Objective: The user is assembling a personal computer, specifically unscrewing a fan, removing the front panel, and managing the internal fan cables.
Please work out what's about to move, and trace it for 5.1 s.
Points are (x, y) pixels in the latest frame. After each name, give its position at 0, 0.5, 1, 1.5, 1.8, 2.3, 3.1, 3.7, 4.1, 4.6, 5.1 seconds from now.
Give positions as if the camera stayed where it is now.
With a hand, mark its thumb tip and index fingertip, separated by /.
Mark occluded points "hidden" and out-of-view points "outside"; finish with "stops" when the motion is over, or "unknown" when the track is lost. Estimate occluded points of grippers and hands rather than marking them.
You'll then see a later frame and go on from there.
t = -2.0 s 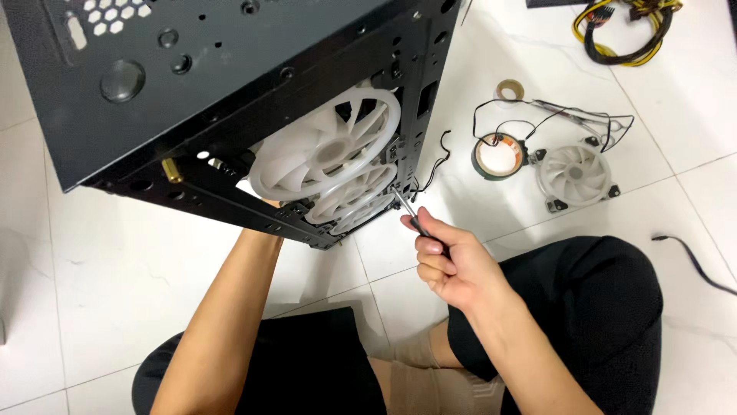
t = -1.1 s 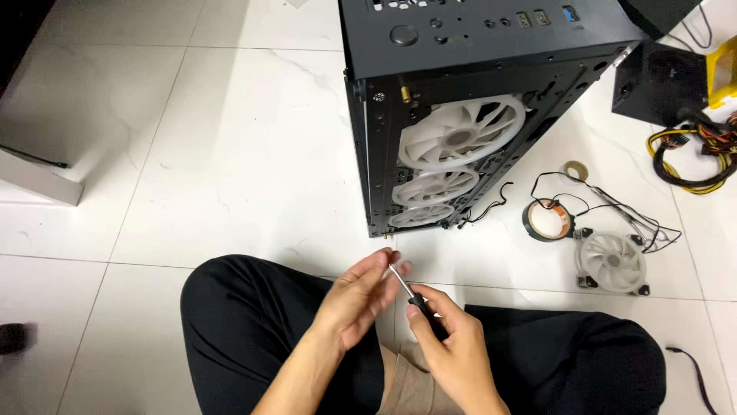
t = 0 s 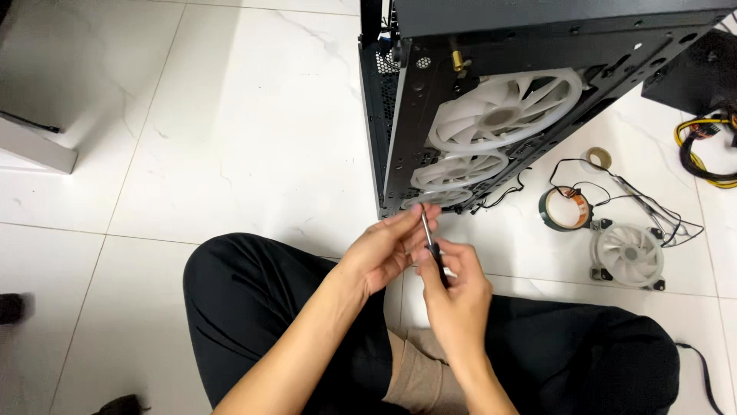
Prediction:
black computer case: (489, 92) (489, 92) (489, 92) (489, 92) (489, 92) (493, 101) (465, 119) (474, 108) (475, 111) (481, 110) (489, 115)
black-handled screwdriver: (434, 249) (421, 237) (420, 232) (425, 240) (425, 236) (426, 236) (431, 233) (423, 225) (420, 225) (420, 233) (419, 235)
left hand: (420, 209)/(430, 208) (413, 197)/(422, 194) (413, 198)/(426, 196) (418, 210)/(424, 209) (394, 209)/(387, 160) (402, 201)/(410, 186) (407, 202)/(412, 187) (405, 203)/(412, 188) (407, 204)/(415, 188) (404, 205)/(411, 186) (401, 204)/(406, 185)
right hand: (425, 254)/(431, 242) (414, 242)/(424, 231) (414, 234)/(416, 227) (417, 248)/(432, 231) (420, 244)/(434, 236) (434, 241)/(418, 238) (427, 228)/(423, 228) (423, 221)/(414, 224) (420, 232)/(413, 227) (411, 233)/(424, 218) (428, 225)/(405, 224)

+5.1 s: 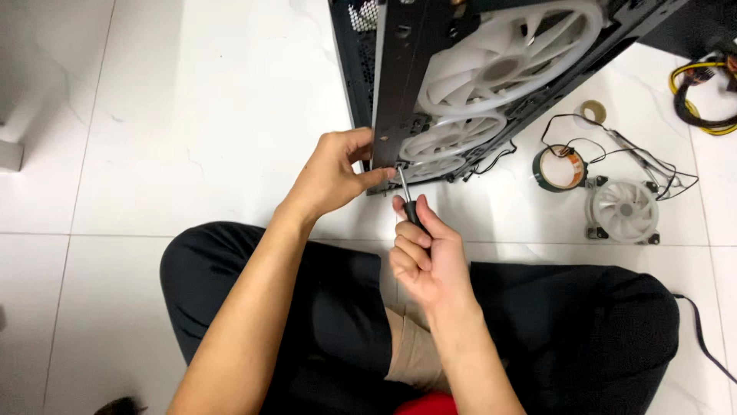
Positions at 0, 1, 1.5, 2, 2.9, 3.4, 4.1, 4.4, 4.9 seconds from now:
black computer case: (484, 69) (485, 34) (510, 1) outside outside outside outside outside outside
black-handled screwdriver: (412, 211) (496, 237) (453, 197) (428, 184) (432, 175) (431, 178) (557, 170) (565, 167) (549, 150)
left hand: (389, 178)/(394, 157) (406, 175)/(391, 174) (417, 154)/(409, 127) (411, 130)/(411, 119) (409, 134)/(409, 118) (409, 136)/(410, 120) (421, 127)/(416, 113) (422, 124)/(416, 109) (429, 128)/(425, 106)
right hand: (420, 199)/(396, 200) (492, 244)/(487, 232) (442, 209)/(441, 170) (417, 201)/(432, 156) (436, 175)/(422, 167) (418, 185)/(431, 170) (551, 172)/(548, 156) (560, 167)/(558, 149) (554, 155)/(524, 161)

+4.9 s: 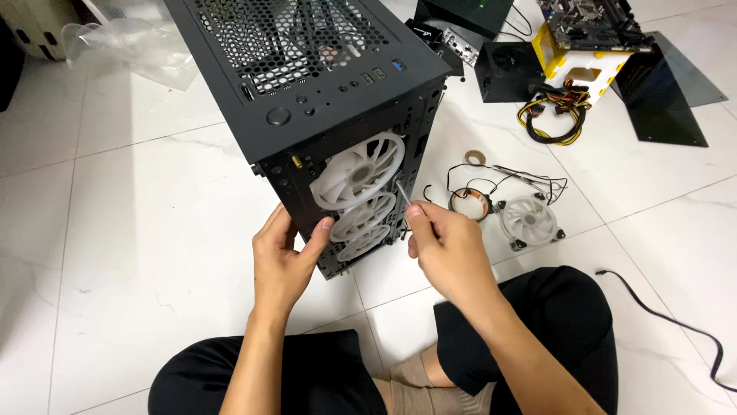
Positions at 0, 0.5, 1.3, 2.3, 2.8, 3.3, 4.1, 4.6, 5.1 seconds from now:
black computer case: (328, 115) (320, 102) (310, 98) (316, 99) (317, 107) (314, 106) (317, 90) stops
black-handled screwdriver: (412, 209) (421, 205) (437, 167) (427, 162) (431, 168) (434, 170) (335, 219) stops
left hand: (330, 221)/(322, 208) (326, 217)/(322, 204) (328, 173)/(305, 133) (303, 191)/(329, 142) (320, 208)/(325, 139) (315, 207)/(324, 145) (290, 172)/(282, 149) (288, 171)/(283, 160) (282, 176)/(282, 157)
right hand: (414, 212)/(403, 220) (421, 205)/(402, 207) (427, 173)/(429, 159) (417, 168)/(417, 139) (444, 165)/(430, 162) (440, 153)/(418, 166) (322, 232)/(322, 198) (313, 223)/(314, 212) (305, 228)/(314, 205)

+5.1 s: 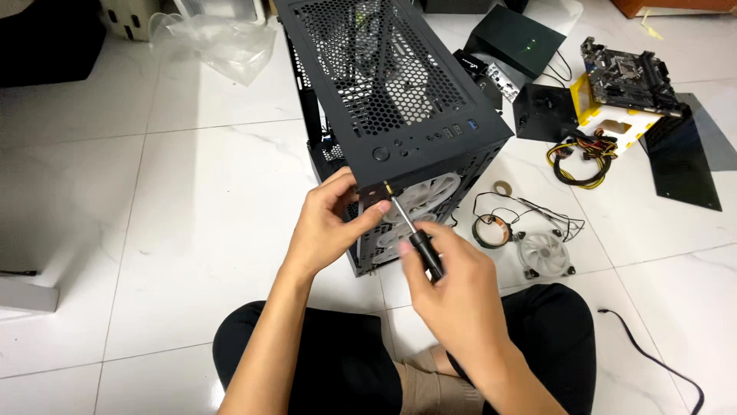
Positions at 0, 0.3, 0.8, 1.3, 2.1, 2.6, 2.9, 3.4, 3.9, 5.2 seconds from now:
black computer case: (394, 124) (400, 123) (400, 118) (437, 110) (415, 120) (440, 139) (423, 141) (397, 166) stops
black-handled screwdriver: (419, 240) (417, 238) (408, 304) stops
thin black fan cable: (453, 221) (453, 221) (453, 221) (453, 221) (453, 221) (453, 221) (453, 221) (453, 221) (354, 275) (356, 267)
black fan cable with connectors: hidden hidden hidden hidden hidden hidden hidden (348, 248) (368, 241) (367, 253)
left hand: (385, 203)/(387, 188) (389, 203)/(389, 187) (344, 191)/(366, 195) (341, 201)/(368, 186) (272, 143)/(292, 139) (385, 235)/(326, 191) (350, 217)/(319, 171) (316, 229)/(294, 227) (338, 260)/(339, 260) (364, 283)/(372, 282)
right hand: (404, 247)/(408, 230) (427, 232)/(400, 235) (411, 310)/(408, 302) (420, 278)/(416, 276) (385, 290)/(383, 242) (385, 269)/(377, 258) (344, 241)/(336, 231) (347, 245)/(341, 238) (373, 239)/(366, 233) (376, 262)/(367, 250)

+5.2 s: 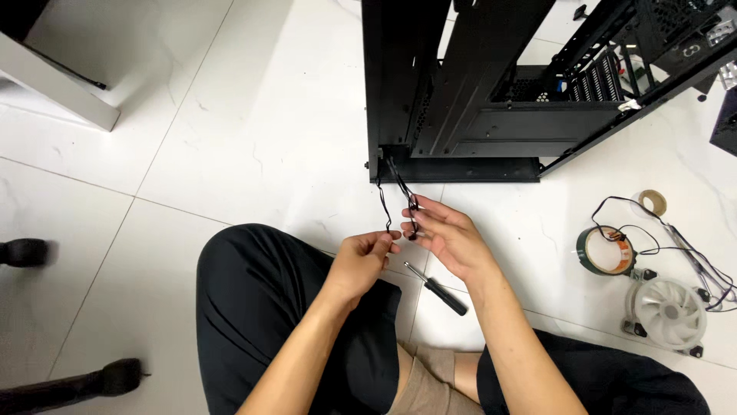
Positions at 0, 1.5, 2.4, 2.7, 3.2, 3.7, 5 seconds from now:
black computer case: (507, 81) (507, 81) (507, 81) (507, 81) (507, 81) (507, 81) outside
thin black fan cable: (386, 213) (397, 239) (413, 229) (413, 229) (412, 232) (460, 186) (356, 157)
black fan cable with connectors: (409, 202) (425, 198) (428, 193) (426, 192) (423, 197) (394, 173) (349, 132)
left hand: (389, 235)/(400, 239) (389, 176)/(380, 174) (419, 176)/(419, 179) (420, 176)/(420, 179) (412, 175)/(412, 182) (386, 192)/(382, 189) (328, 56)/(340, 32)
right hand: (415, 217)/(411, 198) (433, 214)/(432, 200) (465, 206)/(454, 198) (439, 217)/(437, 200) (423, 248)/(426, 231) (489, 192)/(490, 188) (459, 211)/(512, 184)

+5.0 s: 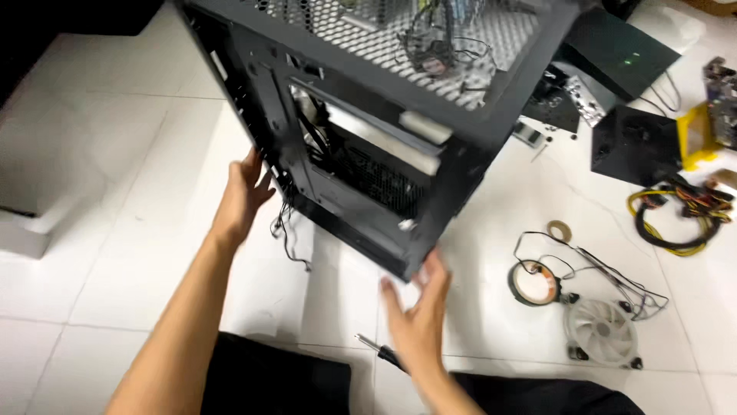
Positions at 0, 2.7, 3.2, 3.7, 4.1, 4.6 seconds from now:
black computer case: (380, 115) (364, 156) (364, 156) (365, 154) (350, 153) (285, 122)
right hand: (384, 282)/(426, 248) (371, 335)/(359, 323) (507, 252)/(490, 279) (478, 294)/(465, 285) (407, 317)/(417, 278) (231, 342)/(253, 274)

